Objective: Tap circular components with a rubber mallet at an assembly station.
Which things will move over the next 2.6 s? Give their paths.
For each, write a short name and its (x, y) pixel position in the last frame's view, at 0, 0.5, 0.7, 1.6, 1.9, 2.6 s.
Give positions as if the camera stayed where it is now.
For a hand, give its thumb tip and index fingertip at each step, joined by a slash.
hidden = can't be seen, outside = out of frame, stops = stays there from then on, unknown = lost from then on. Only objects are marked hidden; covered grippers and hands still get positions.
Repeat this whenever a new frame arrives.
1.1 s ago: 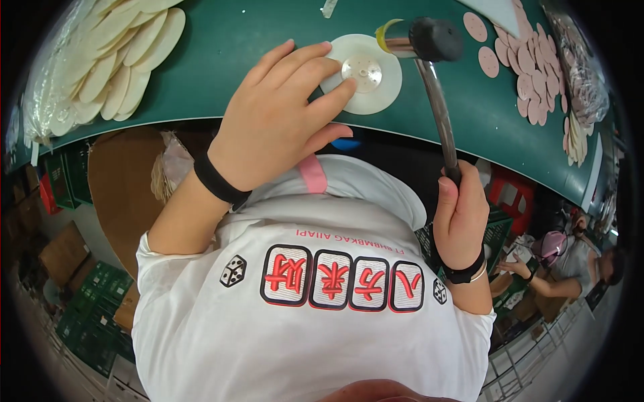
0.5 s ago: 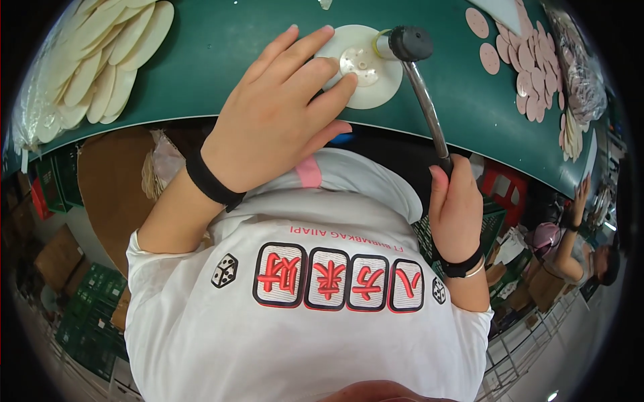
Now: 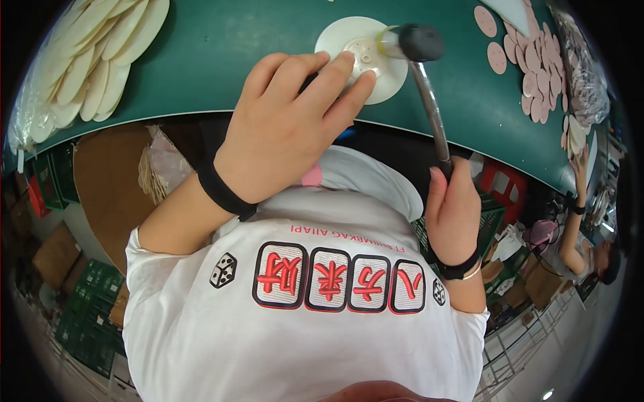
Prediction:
rubber mallet with black and yellow head: (425, 90) (431, 92) (437, 98) (470, 107) (438, 102) (453, 108)
left hand: (327, 120)/(368, 82) (327, 120)/(371, 83) (327, 121)/(367, 86) (330, 120)/(362, 88) (328, 116)/(362, 86) (326, 132)/(350, 86)
right hand: (434, 174)/(444, 164) (439, 177)/(452, 168) (438, 184)/(452, 175) (445, 195)/(460, 183) (433, 190)/(447, 180) (441, 202)/(455, 194)

